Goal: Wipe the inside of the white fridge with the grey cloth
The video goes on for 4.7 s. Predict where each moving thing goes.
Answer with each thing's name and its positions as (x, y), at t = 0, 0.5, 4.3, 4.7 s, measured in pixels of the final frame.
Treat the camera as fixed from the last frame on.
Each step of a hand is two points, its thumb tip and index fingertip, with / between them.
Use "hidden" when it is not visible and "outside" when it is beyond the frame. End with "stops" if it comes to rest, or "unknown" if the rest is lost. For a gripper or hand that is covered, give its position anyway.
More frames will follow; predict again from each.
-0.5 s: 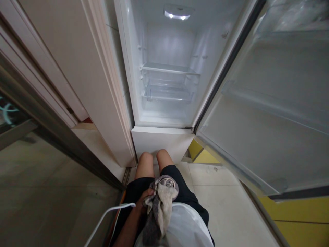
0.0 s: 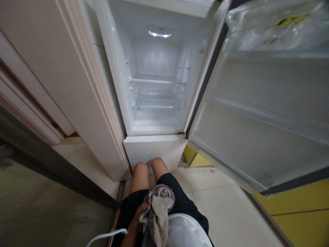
grey and beige cloth: (157, 214) (162, 181) (186, 143) (213, 160)
left hand: (149, 204)/(147, 207) (150, 174)/(151, 173) (187, 141)/(181, 139) (219, 166)/(204, 155)

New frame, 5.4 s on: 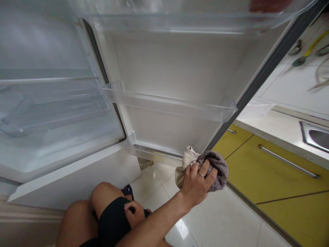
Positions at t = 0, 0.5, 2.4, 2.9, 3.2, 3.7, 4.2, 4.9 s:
grey and beige cloth: (204, 169) (200, 172) (138, 120) (154, 123) (175, 127) (191, 138) (187, 160) (147, 150)
left hand: (209, 180)/(216, 168) (216, 173)/(215, 166) (144, 126)/(126, 111) (169, 122)/(147, 105) (191, 132)/(180, 112) (194, 154)/(204, 140) (184, 161)/(187, 162) (146, 148)/(150, 147)
right hand: (128, 211)/(127, 211) (267, 167)/(272, 166) (274, 96)/(245, 89) (273, 92)/(244, 95) (272, 94)/(243, 98) (272, 95)/(245, 98) (272, 93)/(245, 94) (277, 94)/(246, 93)

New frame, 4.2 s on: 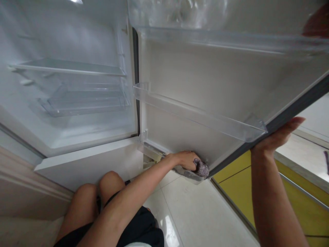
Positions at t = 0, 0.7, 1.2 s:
grey and beige cloth: (195, 169) (156, 150) (159, 147)
left hand: (193, 169)/(195, 171) (156, 148)/(159, 148) (156, 147)/(162, 145)

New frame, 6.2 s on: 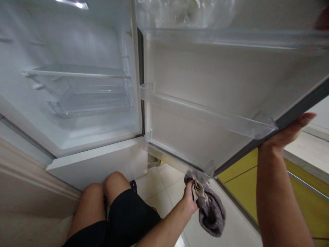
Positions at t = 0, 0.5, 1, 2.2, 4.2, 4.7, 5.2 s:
grey and beige cloth: (208, 204) (190, 198) (143, 153) (220, 195) (135, 151) (131, 133) (162, 125)
white upper fridge door: (211, 82) (211, 83) (211, 84) (209, 83) hidden hidden (215, 87)
left hand: (197, 179)/(198, 181) (183, 179)/(180, 181) (143, 151)/(135, 147) (223, 210)/(221, 189) (138, 145)/(140, 139) (131, 132)/(128, 125) (168, 126)/(158, 118)
right hand: (325, 115)/(281, 111) (320, 114)/(281, 113) (327, 116)/(283, 109) (312, 114)/(281, 113) unknown

